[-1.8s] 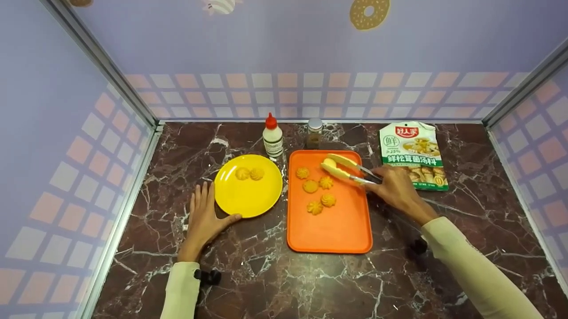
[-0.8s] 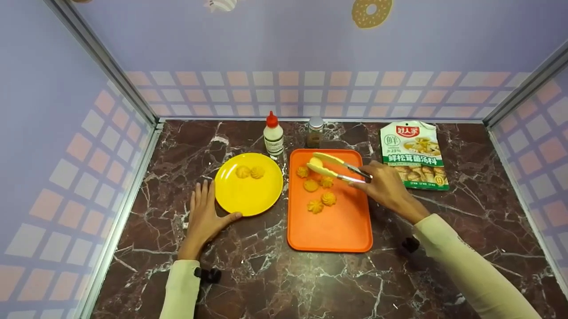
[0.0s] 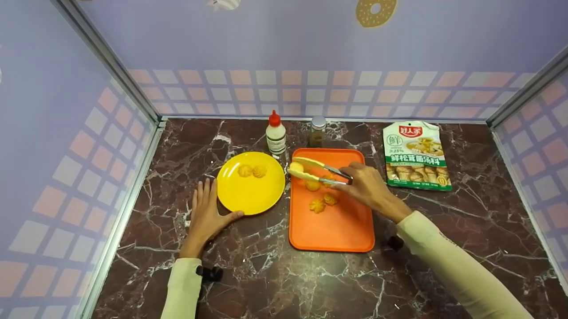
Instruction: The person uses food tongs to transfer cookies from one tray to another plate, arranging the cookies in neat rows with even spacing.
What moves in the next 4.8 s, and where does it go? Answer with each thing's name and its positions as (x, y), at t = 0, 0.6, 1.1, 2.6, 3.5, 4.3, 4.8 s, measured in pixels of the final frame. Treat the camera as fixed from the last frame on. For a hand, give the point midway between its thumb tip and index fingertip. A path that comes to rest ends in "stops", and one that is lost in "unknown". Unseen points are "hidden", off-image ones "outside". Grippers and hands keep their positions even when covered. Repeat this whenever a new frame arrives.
yellow-tipped metal food tongs: (323, 173) (308, 177) (297, 179) (269, 182) (262, 181) stops
pale smooth round cookie: (296, 167) (282, 173) (271, 176) (242, 181) (235, 181) stops
right hand: (333, 178) (317, 180) (306, 181) (276, 181) (269, 181) stops

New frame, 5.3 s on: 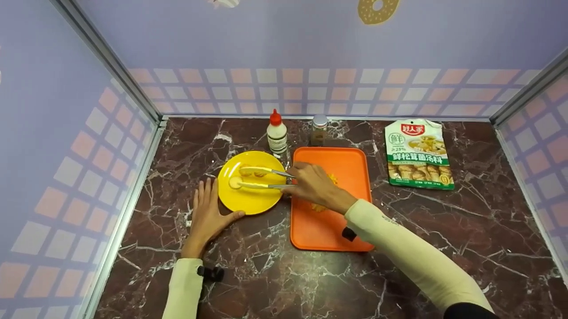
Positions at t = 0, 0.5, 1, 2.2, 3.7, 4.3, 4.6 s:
yellow-tipped metal food tongs: (272, 179) (290, 178) (308, 179) (330, 175) stops
right hand: (281, 179) (298, 179) (318, 180) (339, 177) stops

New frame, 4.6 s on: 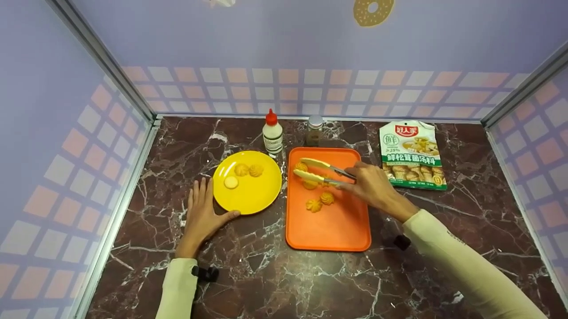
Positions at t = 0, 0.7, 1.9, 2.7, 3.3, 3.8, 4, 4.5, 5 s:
yellow-tipped metal food tongs: (329, 175) (323, 174) (302, 177) (288, 181) (279, 183) (272, 184) (272, 185) (273, 185) (285, 181)
golden ridged round cookie: (300, 167) (293, 167) (273, 173) (260, 177) (252, 179) (244, 181) stops
right hand: (339, 178) (332, 179) (312, 182) (299, 185) (289, 185) (281, 187) (281, 186) (282, 186) (293, 184)

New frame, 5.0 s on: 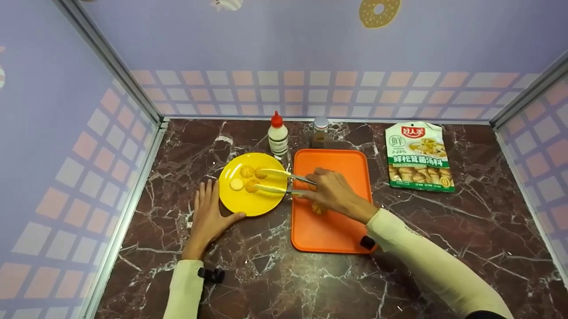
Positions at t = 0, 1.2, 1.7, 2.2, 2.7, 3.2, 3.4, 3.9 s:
yellow-tipped metal food tongs: (290, 183) (326, 180) (337, 184) (347, 187) (355, 191) (360, 188) stops
right hand: (299, 186) (337, 185) (347, 188) (358, 193) (364, 195) (370, 192) stops

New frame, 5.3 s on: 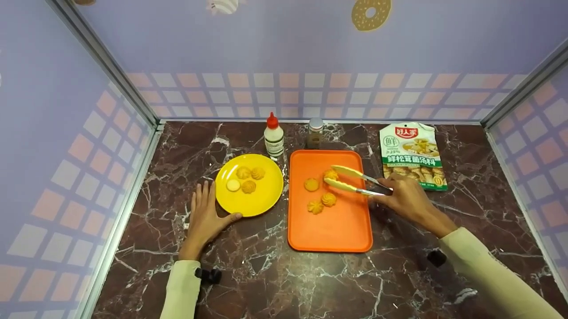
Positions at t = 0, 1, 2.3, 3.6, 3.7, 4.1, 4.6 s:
yellow-tipped metal food tongs: (360, 183) (359, 180) (344, 179) (320, 178) (319, 178) (313, 178) (305, 179)
golden flower-shaped cookie: (331, 176) (329, 171) (315, 172) (290, 172) (288, 172) (283, 173) (276, 175)
right hand: (370, 187) (369, 183) (356, 183) (329, 181) (327, 180) (321, 180) (313, 181)

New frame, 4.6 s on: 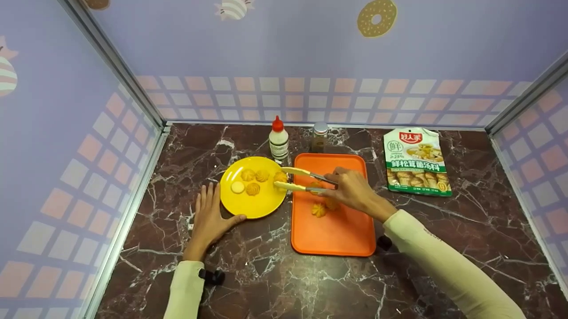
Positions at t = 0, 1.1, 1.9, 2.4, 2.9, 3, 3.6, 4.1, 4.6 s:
yellow-tipped metal food tongs: (309, 182) (298, 187) (298, 187) (309, 185) (321, 187) (322, 187) (336, 185) (343, 187) (344, 189)
golden flower-shaped cookie: (280, 178) (269, 186) stops
right hand: (318, 184) (306, 189) (306, 188) (319, 186) (330, 188) (333, 188) (347, 187) (352, 187) (353, 187)

